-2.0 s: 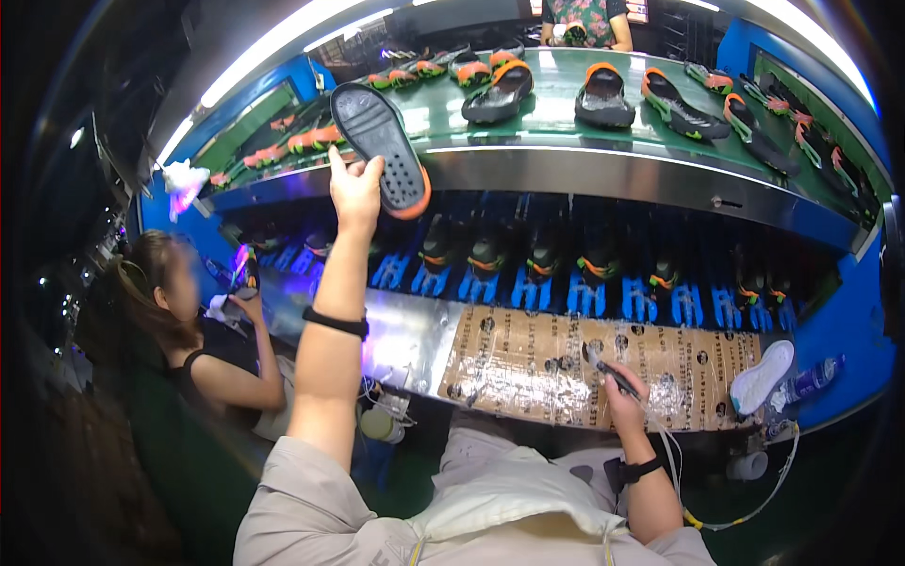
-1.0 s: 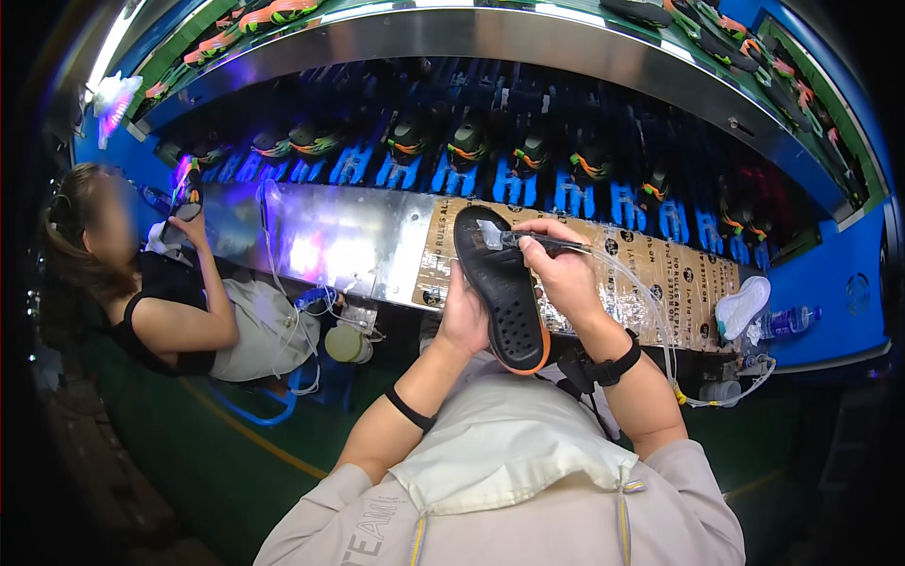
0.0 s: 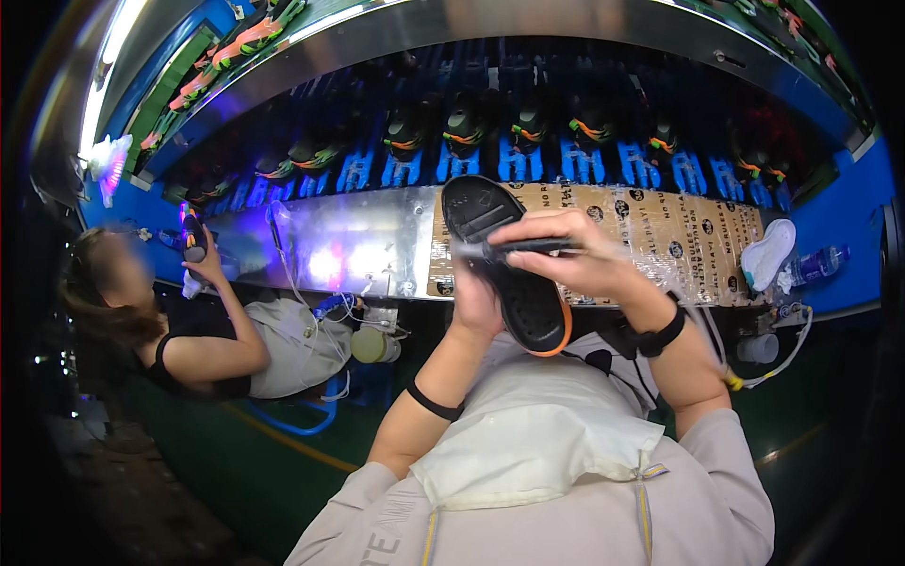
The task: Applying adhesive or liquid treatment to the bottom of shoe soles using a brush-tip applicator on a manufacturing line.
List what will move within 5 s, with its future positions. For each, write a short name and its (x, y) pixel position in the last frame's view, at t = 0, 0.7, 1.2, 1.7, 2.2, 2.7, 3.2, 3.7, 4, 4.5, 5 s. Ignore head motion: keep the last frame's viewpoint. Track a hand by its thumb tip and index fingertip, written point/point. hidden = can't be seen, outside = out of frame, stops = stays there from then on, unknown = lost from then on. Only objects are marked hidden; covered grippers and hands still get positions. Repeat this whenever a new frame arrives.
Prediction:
black shoe sole with orange heel: (506, 266) (449, 239) (408, 207) (427, 166) (541, 170) (538, 185) (427, 223) (476, 280) (498, 264) (481, 252) (465, 250)
brush-tip applicator with tube: (520, 248) (511, 257) (516, 316) (524, 289) (533, 260) (524, 244) (584, 221) (548, 233) (522, 211) (506, 214) (479, 246)
left hand: (449, 237)/(510, 216) (394, 215)/(468, 192) (340, 191)/(431, 163) (332, 146)/(466, 116) (528, 97)/(554, 148) (555, 113)/(557, 169) (350, 213)/(415, 187) (444, 287)/(494, 279) (464, 267)/(514, 254) (446, 260)/(493, 236) (436, 259)/(484, 232)
right hand: (515, 251)/(499, 232) (506, 282)/(493, 262) (509, 329)/(484, 309) (515, 305)/(494, 285) (535, 281)/(506, 261) (525, 282)/(497, 257) (585, 234)/(572, 217) (540, 235)/(534, 228) (504, 216)/(502, 200) (496, 229)/(488, 204) (475, 243)/(464, 226)

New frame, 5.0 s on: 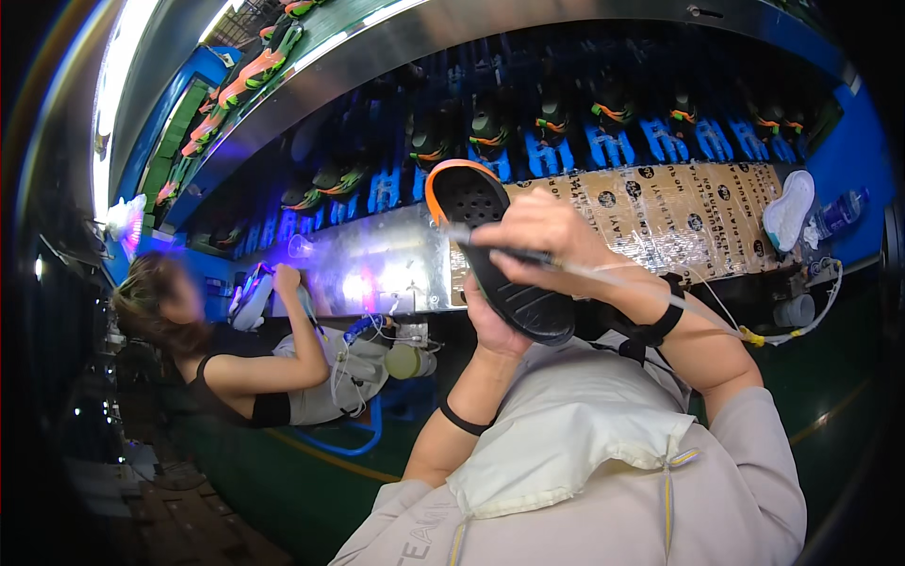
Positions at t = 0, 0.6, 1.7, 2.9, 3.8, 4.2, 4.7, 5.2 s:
black shoe sole with orange heel: (495, 255) (464, 234) (429, 197) (520, 169) (530, 213) (512, 221) (479, 228) (428, 120)
brush-tip applicator with tube: (506, 249) (509, 287) (512, 239) (565, 277) (603, 228) (621, 252) (587, 223) (624, 224)
left hand: (468, 267)/(511, 235) (426, 266)/(473, 226) (396, 229)/(461, 184) (451, 165)/(516, 159) (485, 191)/(515, 198) (466, 207)/(507, 207) (447, 242)/(495, 223) (352, 137)/(446, 102)
right hand: (502, 247)/(489, 231) (510, 291)/(488, 275) (505, 258)/(491, 237) (570, 306)/(543, 289) (609, 268)/(581, 253) (613, 270)/(590, 248) (585, 243)/(571, 219) (620, 231)/(617, 213)

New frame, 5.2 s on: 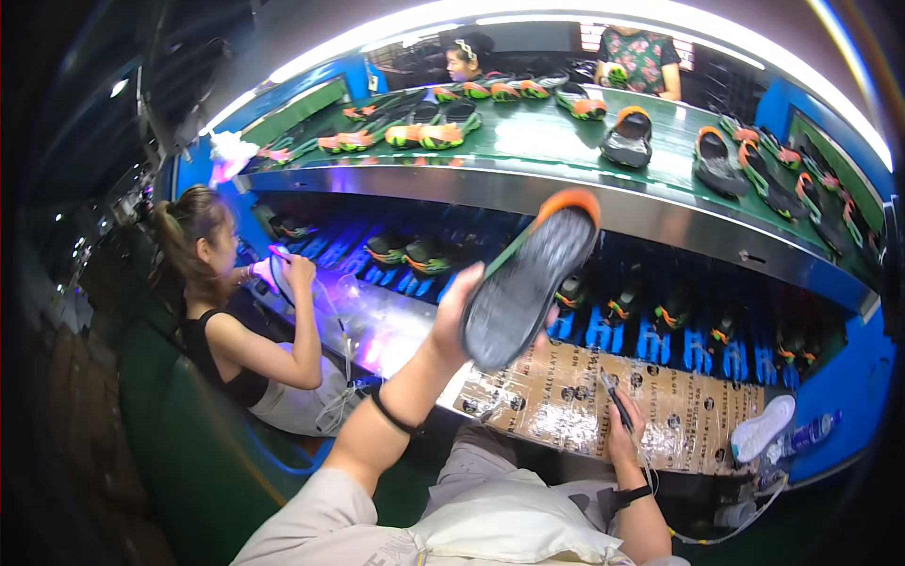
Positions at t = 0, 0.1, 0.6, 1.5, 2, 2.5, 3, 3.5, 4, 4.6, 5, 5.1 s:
black shoe sole with orange heel: (530, 279) (527, 176) (579, 125) (579, 125) (579, 125) (579, 125) hidden hidden hidden hidden hidden hidden
black shoe sole with orange heel: hidden hidden hidden (413, 116) (401, 107) (429, 179) (516, 378) (536, 387) (541, 398) (519, 374) (491, 336) (485, 329)
brush-tip applicator with tube: (618, 403) (612, 402) (605, 401) (603, 406) (601, 401) (609, 408) (585, 377) (551, 384) (557, 364) (537, 379) (518, 411) (536, 383)
left hand: (477, 259)/(545, 269) (473, 175)/(548, 178) (536, 147)/(504, 116) (412, 144)/(400, 142) (394, 126)/(381, 130) (428, 178)/(419, 178) (478, 346)/(530, 347) (503, 353)/(546, 355) (507, 360)/(550, 356) (483, 338)/(530, 338) (457, 306)/(518, 311) (449, 298)/(513, 302)
right hand: (612, 408)/(616, 393) (608, 408)/(611, 392) (600, 407)/(605, 392) (597, 412)/(603, 397) (595, 406)/(600, 391) (602, 408)/(605, 398) (582, 379)/(579, 371) (546, 385)/(548, 370) (547, 370)/(546, 353) (532, 388)/(530, 374) (512, 416)/(504, 394) (514, 411)/(508, 389)

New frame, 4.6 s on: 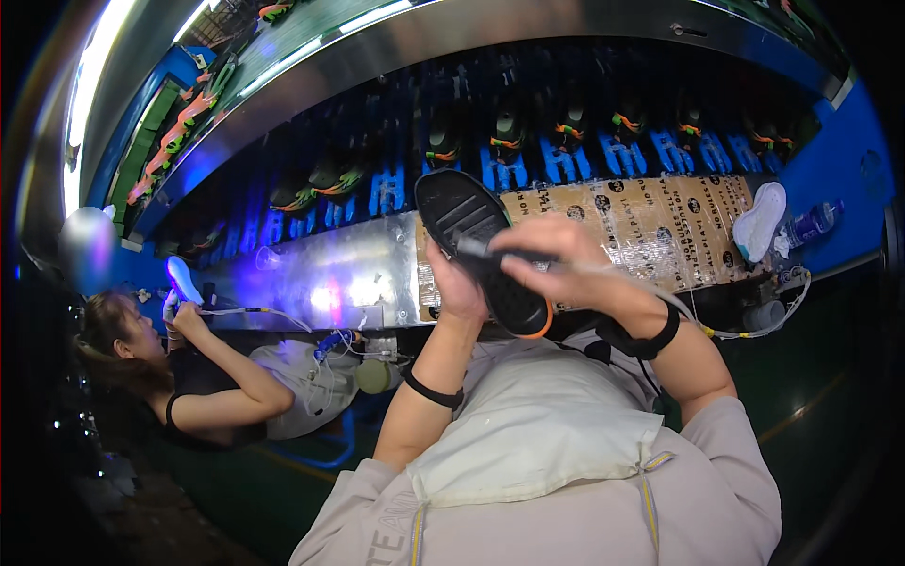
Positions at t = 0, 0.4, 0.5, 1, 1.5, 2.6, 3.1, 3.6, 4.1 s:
black shoe sole with orange heel: (485, 252) (432, 226) (420, 222) (413, 188) (506, 173) (440, 276) (479, 260) (461, 247) (454, 253)
brush-tip applicator with tube: (509, 253) (507, 304) (512, 262) (526, 310) (516, 284) (574, 223) (502, 203) (489, 253) (477, 214)
left hand: (425, 232)/(478, 206) (376, 214)/(448, 183) (361, 211)/(437, 175) (322, 180)/(443, 137) (471, 103)/(525, 136) (388, 265)/(454, 266) (447, 263)/(498, 244) (435, 250)/(477, 225) (421, 257)/(464, 227)
right hand: (509, 267)/(499, 251) (503, 313)/(481, 293) (502, 307)/(482, 284) (518, 321)/(488, 304) (517, 297)/(486, 284) (573, 227)/(563, 219) (483, 211)/(479, 201) (480, 261)/(474, 247) (459, 233)/(450, 213)

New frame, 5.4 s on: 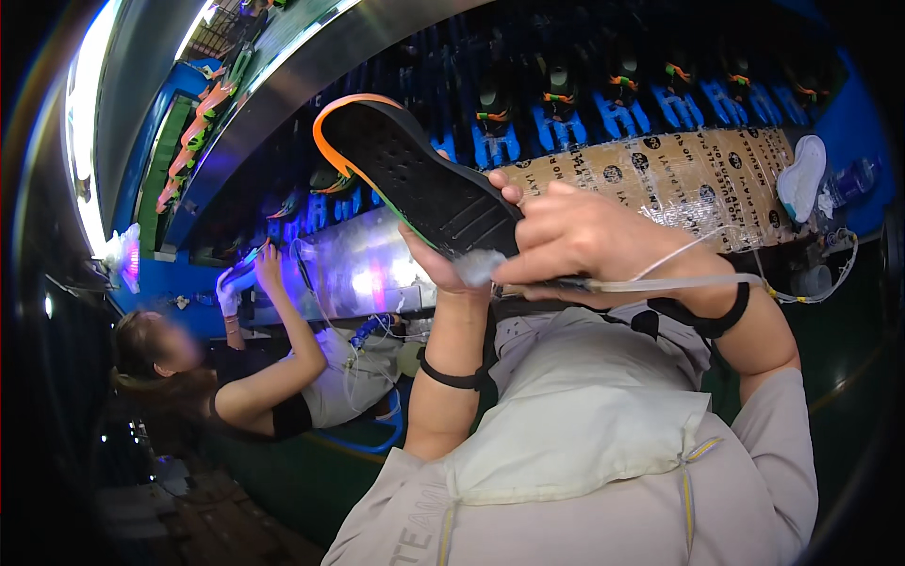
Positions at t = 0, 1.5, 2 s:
black shoe sole with orange heel: (421, 184) (524, 141) (518, 206)
brush-tip applicator with tube: (534, 279) (562, 256) (588, 126)
left hand: (387, 213)/(444, 156) (461, 124)/(503, 128) (474, 198)/(542, 197)
right hand: (536, 291)/(513, 279) (566, 291)/(534, 274) (575, 145)/(560, 128)

